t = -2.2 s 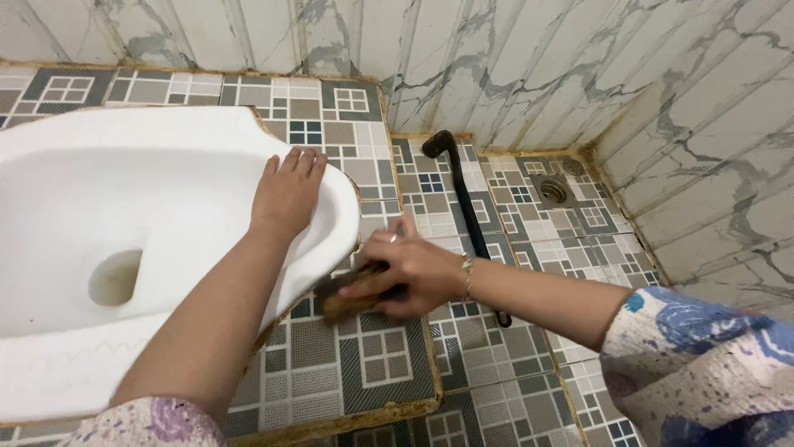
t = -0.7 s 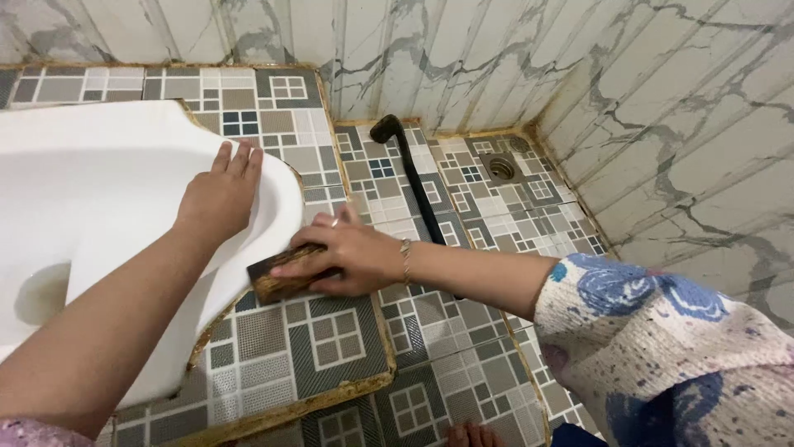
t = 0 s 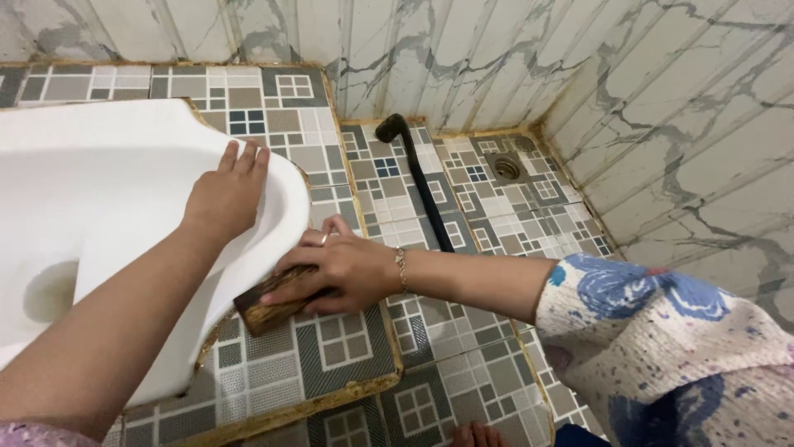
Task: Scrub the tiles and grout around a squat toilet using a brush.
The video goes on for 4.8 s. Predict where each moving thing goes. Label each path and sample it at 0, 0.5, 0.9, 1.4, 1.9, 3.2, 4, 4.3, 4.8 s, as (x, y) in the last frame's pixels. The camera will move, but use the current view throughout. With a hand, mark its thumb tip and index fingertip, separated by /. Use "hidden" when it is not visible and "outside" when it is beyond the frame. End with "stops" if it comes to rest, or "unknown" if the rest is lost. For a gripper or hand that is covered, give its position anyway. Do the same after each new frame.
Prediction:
wooden scrub brush: (279, 299) (216, 346) (270, 306) (261, 307) (215, 335) (297, 263) (240, 354) (319, 238) (339, 239)
left hand: (239, 193)/(261, 149) (238, 192)/(260, 148) (238, 193)/(261, 150) (241, 193)/(261, 148) (243, 189)/(263, 148) (256, 194)/(266, 151) (286, 223)/(280, 205) stops
right hand: (308, 322)/(269, 313) (252, 363)/(205, 360) (300, 328)/(259, 321) (291, 325)/(248, 317) (258, 350)/(209, 346) (322, 286)/(287, 280) (270, 362)/(230, 359) (337, 262)/(307, 240) (350, 267)/(322, 241)

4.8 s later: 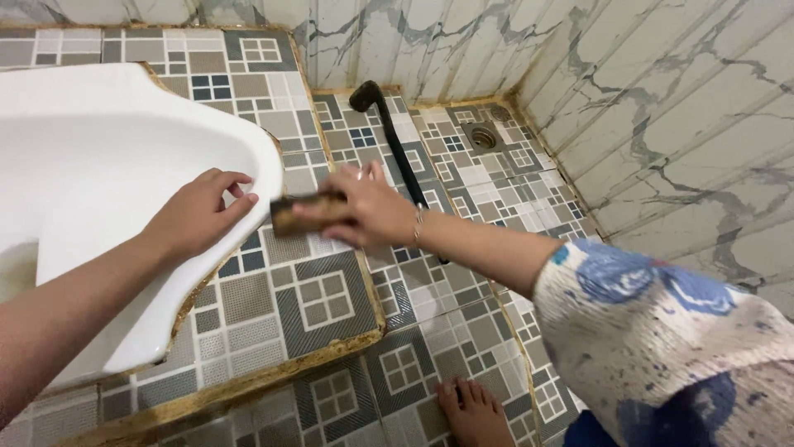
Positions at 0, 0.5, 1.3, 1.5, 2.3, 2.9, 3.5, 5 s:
wooden scrub brush: (310, 214) (309, 226) (302, 164) (309, 193) (299, 145) (298, 165) (293, 172) (287, 217)
left hand: (253, 200)/(247, 186) (253, 202)/(247, 186) (251, 201)/(242, 186) (255, 201)/(244, 185) (256, 200)/(248, 184) (251, 203)/(242, 188) (251, 202)/(242, 187) (220, 209)/(233, 198)
right hand: (324, 242)/(292, 216) (324, 254)/(293, 230) (307, 190)/(291, 157) (309, 227)/(301, 188) (293, 168)/(294, 134) (294, 192)/(289, 152) (283, 204)/(281, 162) (314, 232)/(275, 228)

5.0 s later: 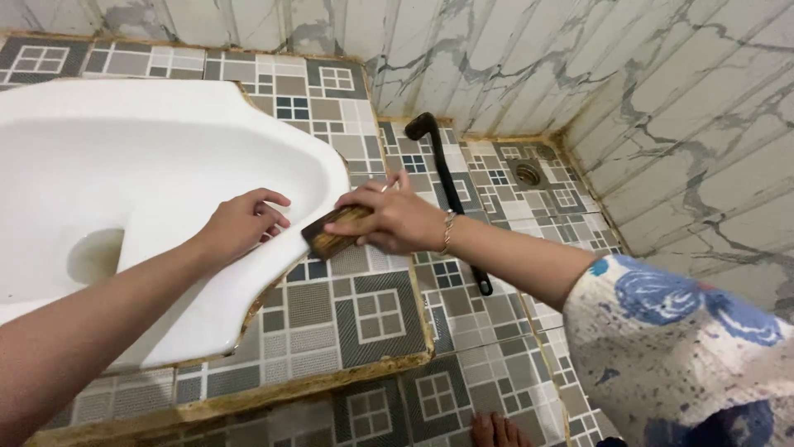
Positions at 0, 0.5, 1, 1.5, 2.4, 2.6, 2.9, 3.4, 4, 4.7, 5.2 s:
wooden scrub brush: (339, 230) (267, 265) (273, 286) (316, 224) (297, 233) (248, 302) (274, 270) (289, 268) (306, 250) (296, 262) (295, 259)
left hand: (277, 216)/(288, 208) (260, 215)/(279, 215) (266, 212)/(279, 212) (268, 219)/(277, 215) (267, 217)/(282, 221) (270, 222)/(281, 224) (267, 222)/(280, 220) (267, 224)/(279, 222) (275, 230)/(281, 222) (285, 237)/(283, 228) (283, 235)/(282, 226)
right hand: (360, 247)/(328, 239) (276, 283)/(253, 283) (291, 302)/(281, 309) (326, 257)/(300, 234) (312, 261)/(281, 243) (262, 315)/(227, 320) (302, 292)/(263, 290) (316, 283)/(282, 283) (333, 267)/(300, 266) (326, 283)/(289, 275) (326, 277)/(291, 274)

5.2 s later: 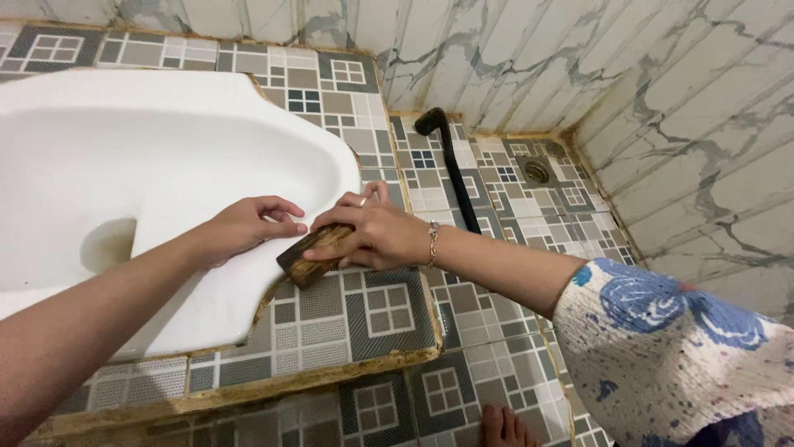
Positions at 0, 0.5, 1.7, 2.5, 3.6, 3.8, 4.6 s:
wooden scrub brush: (315, 253) (314, 258) (311, 263) (288, 284) (305, 270) (284, 291) (282, 304)
right hand: (344, 273)/(310, 268) (343, 276)/(307, 272) (342, 278)/(304, 276) (317, 303)/(282, 302) (339, 288)/(300, 286) (317, 308)/(279, 306) (311, 314)/(277, 324)

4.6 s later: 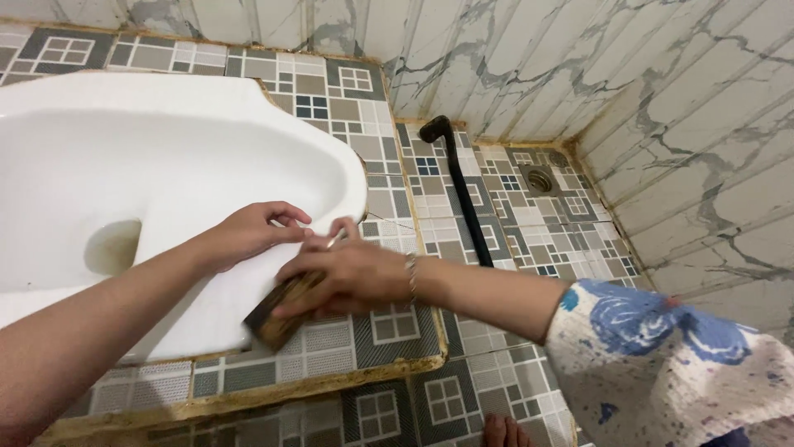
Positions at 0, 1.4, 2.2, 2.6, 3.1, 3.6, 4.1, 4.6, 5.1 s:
wooden scrub brush: (285, 308) (291, 313) (324, 256) (279, 307) (303, 272) (357, 231) (327, 254) (344, 240) (309, 276)
right hand: (314, 318)/(280, 327) (320, 326)/(285, 334) (352, 275)/(318, 271) (305, 321)/(272, 326) (330, 279)/(298, 278) (377, 248)/(348, 242) (353, 269)/(321, 268) (366, 257)/(337, 253) (336, 293)/(303, 287)

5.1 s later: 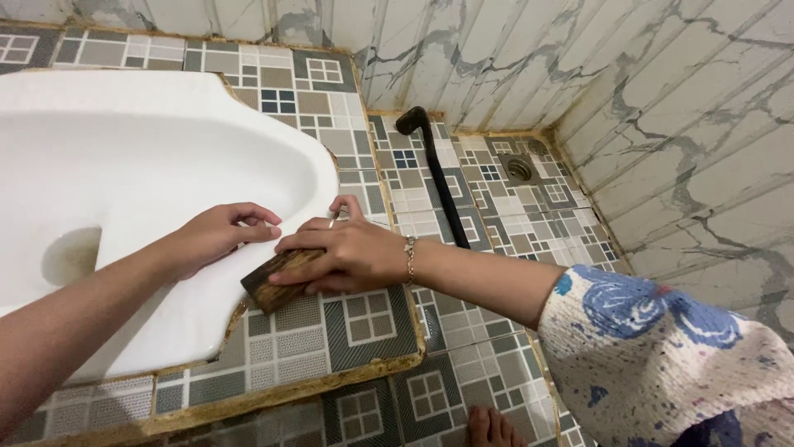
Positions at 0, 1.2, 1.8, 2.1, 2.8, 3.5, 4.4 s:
wooden scrub brush: (283, 278) (282, 272) (287, 274) (304, 268) (356, 229) (350, 272) (343, 237)
right hand: (313, 294)/(276, 291) (305, 289)/(274, 285) (306, 287)/(274, 288) (326, 290)/(303, 283) (365, 263)/(340, 237) (361, 307)/(337, 283) (349, 270)/(325, 240)

